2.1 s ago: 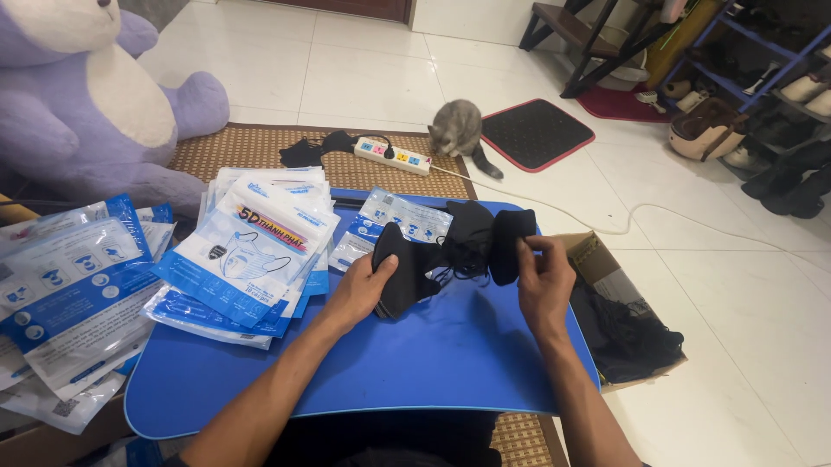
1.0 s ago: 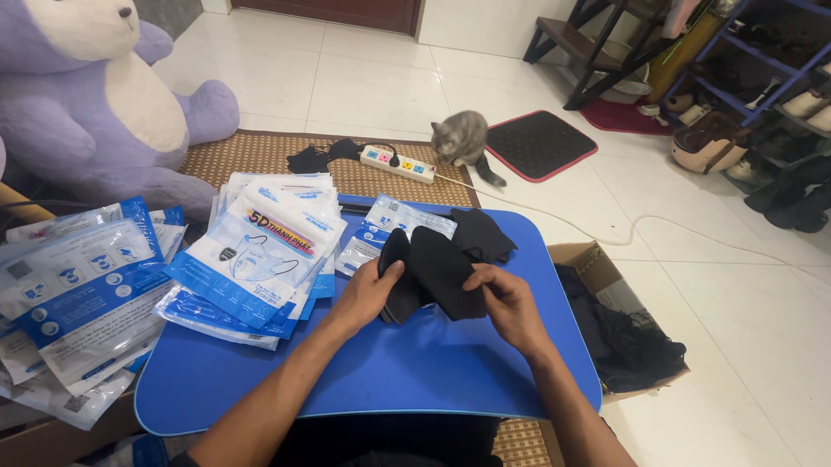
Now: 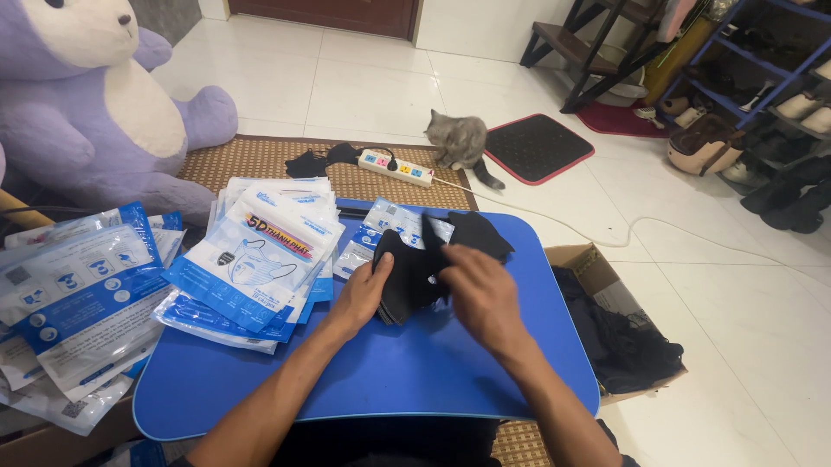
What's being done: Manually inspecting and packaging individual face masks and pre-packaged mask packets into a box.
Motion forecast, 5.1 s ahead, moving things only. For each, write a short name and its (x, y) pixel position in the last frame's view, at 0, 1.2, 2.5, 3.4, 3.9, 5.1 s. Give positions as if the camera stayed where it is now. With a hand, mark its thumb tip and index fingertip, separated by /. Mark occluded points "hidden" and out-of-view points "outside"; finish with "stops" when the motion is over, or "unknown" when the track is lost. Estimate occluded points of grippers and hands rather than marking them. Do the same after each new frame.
stack of black face masks: (405, 278) (390, 259) (392, 262) (389, 260) (396, 257) (396, 265)
black face mask: hidden (473, 246) (475, 282) (459, 297) (478, 264) (461, 288)
left hand: (384, 251)/(395, 283) (367, 242)/(375, 266) (371, 240)/(379, 270) (370, 243)/(375, 266) (374, 244)/(379, 270) (376, 242)/(381, 273)
right hand: (448, 272)/(441, 276) (478, 249)/(508, 233) (496, 264)/(505, 250) (456, 326)/(453, 294) (471, 285)/(463, 248) (473, 302)/(461, 289)

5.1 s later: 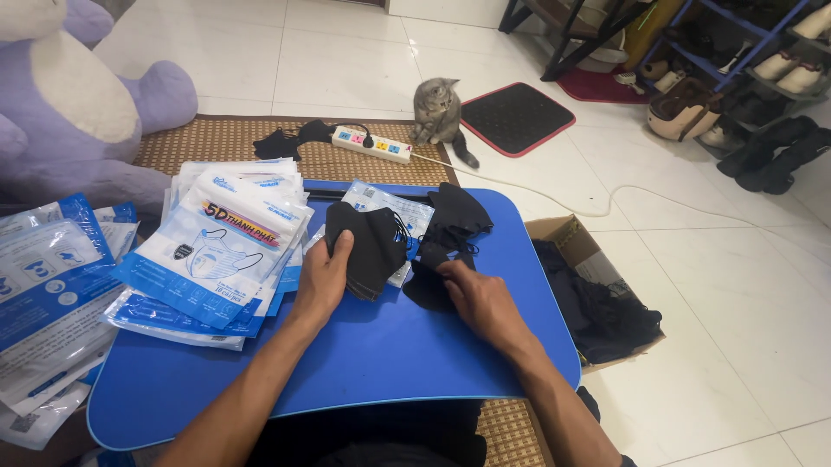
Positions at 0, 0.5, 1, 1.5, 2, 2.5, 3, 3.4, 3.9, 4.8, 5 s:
stack of black face masks: (367, 249) (368, 251) (369, 249) (369, 250) (370, 252) (370, 250) (370, 251) (373, 252) (385, 265) (402, 305) (417, 324)
black face mask: (438, 270) (437, 272) (438, 265) (434, 265) (433, 270) (435, 267) (436, 272) (435, 268) (449, 242) hidden hidden
left hand: (345, 226)/(352, 258) (346, 227)/(353, 257) (346, 227)/(353, 258) (347, 228)/(354, 258) (349, 229)/(355, 259) (348, 228)/(355, 258) (348, 229)/(355, 258) (350, 231)/(356, 261) (367, 248)/(367, 266) (447, 325)/(381, 243) (458, 330)/(415, 272)
right hand: (450, 284)/(438, 271) (435, 312)/(434, 299) (451, 283)/(450, 282) (434, 290)/(439, 292) (443, 287)/(441, 290) (446, 288)/(449, 289) (453, 281)/(433, 260) (443, 305)/(433, 286) (461, 272)/(456, 244) (414, 332)/(418, 306) (401, 346)/(410, 307)

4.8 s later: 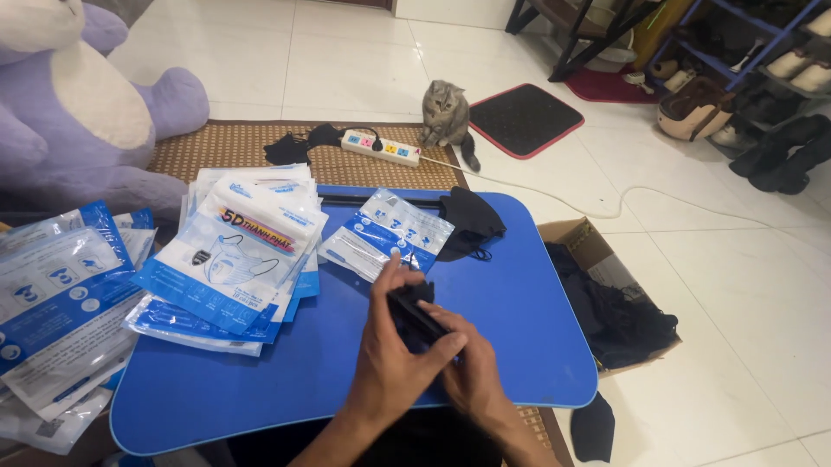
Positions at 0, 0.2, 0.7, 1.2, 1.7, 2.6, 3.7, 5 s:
stack of black face masks: (417, 318) (432, 337) (404, 338) (384, 330) (391, 325) (382, 337) (390, 342) (395, 343)
left hand: (463, 339)/(396, 257) (474, 343)/(431, 287) (443, 342)/(414, 316) (365, 318)/(367, 302) (382, 328)/(369, 299) (379, 325)/(366, 293) (388, 331)/(382, 297) (391, 332)/(387, 302)
right hand: (429, 345)/(433, 318) (415, 359)/(423, 319) (398, 362)/(398, 334) (389, 361)/(409, 318) (416, 361)/(408, 328) (392, 371)/(389, 356) (418, 353)/(404, 348) (399, 366)/(400, 344)

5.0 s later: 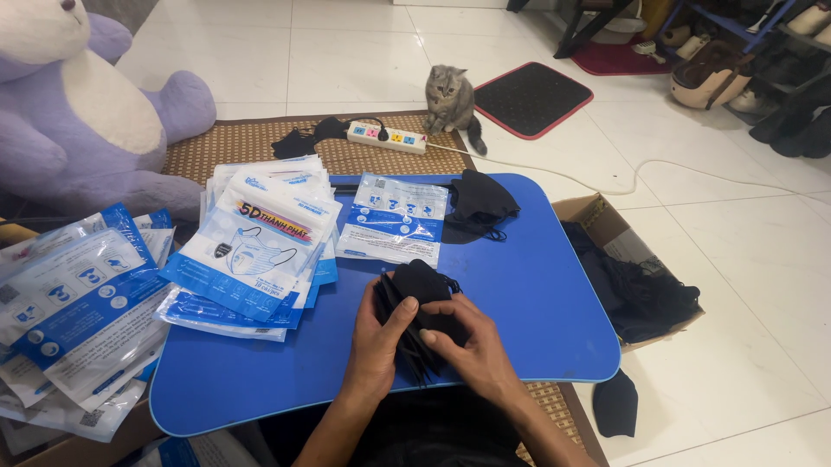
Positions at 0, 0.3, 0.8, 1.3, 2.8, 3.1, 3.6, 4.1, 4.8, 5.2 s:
right hand: (423, 336)/(423, 317) (431, 323)/(425, 319) (416, 348)/(415, 317) (427, 328)/(418, 313) (428, 332)/(414, 314) (413, 356)/(414, 313) (434, 331)/(423, 292) (414, 353)/(415, 317) (426, 338)/(418, 316) (437, 327)/(431, 280)

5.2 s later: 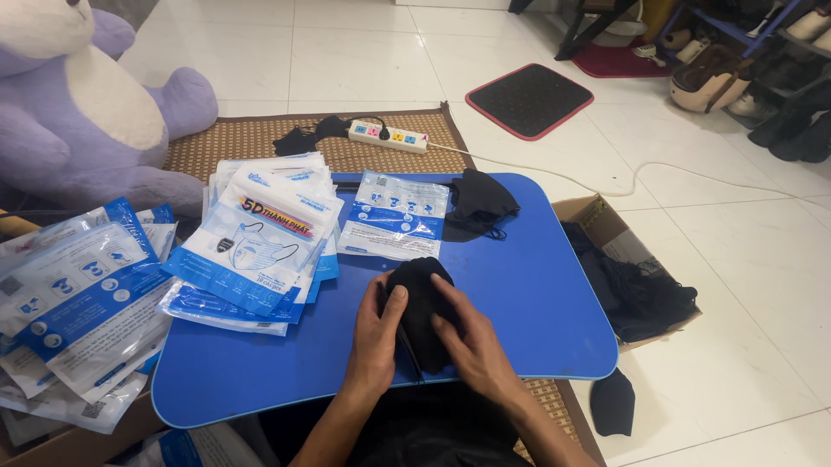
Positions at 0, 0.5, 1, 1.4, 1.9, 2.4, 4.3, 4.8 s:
stack of black face masks: (421, 311) (421, 311) (420, 311) (421, 309) (441, 299) (418, 310) (410, 300) (414, 299)
left hand: (402, 290)/(411, 277) (405, 293)/(410, 277) (396, 289)/(407, 275) (402, 290)/(408, 274) (363, 287)/(379, 261) (445, 327)/(385, 257) (391, 294)/(390, 261) (394, 294)/(392, 263)
right hand: (437, 324)/(432, 278) (408, 361)/(412, 322) (428, 333)/(417, 307) (411, 357)/(408, 318) (450, 317)/(486, 259) (422, 345)/(420, 299) unknown

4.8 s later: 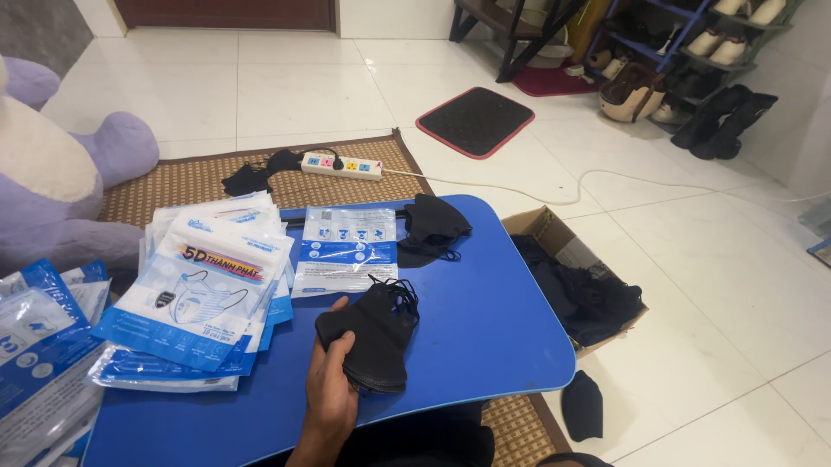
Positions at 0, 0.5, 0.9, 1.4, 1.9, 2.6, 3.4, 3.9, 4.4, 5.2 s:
stack of black face masks: (371, 337) (369, 337) (371, 336) (371, 339) (372, 340) (373, 341) (381, 363) (379, 346) (370, 337) (394, 314)
black face mask: (438, 218) (438, 218) (438, 218) (432, 216) (433, 211) (438, 221) (392, 329) (379, 330) hidden hidden
left hand: (349, 336)/(347, 301) (350, 335)/(348, 300) (351, 335)/(349, 299) (351, 337)/(348, 303) (352, 337)/(351, 302) (352, 337)/(352, 303) (347, 329)/(367, 306) (325, 328)/(358, 312) (340, 331)/(355, 309) (397, 325)/(379, 286)

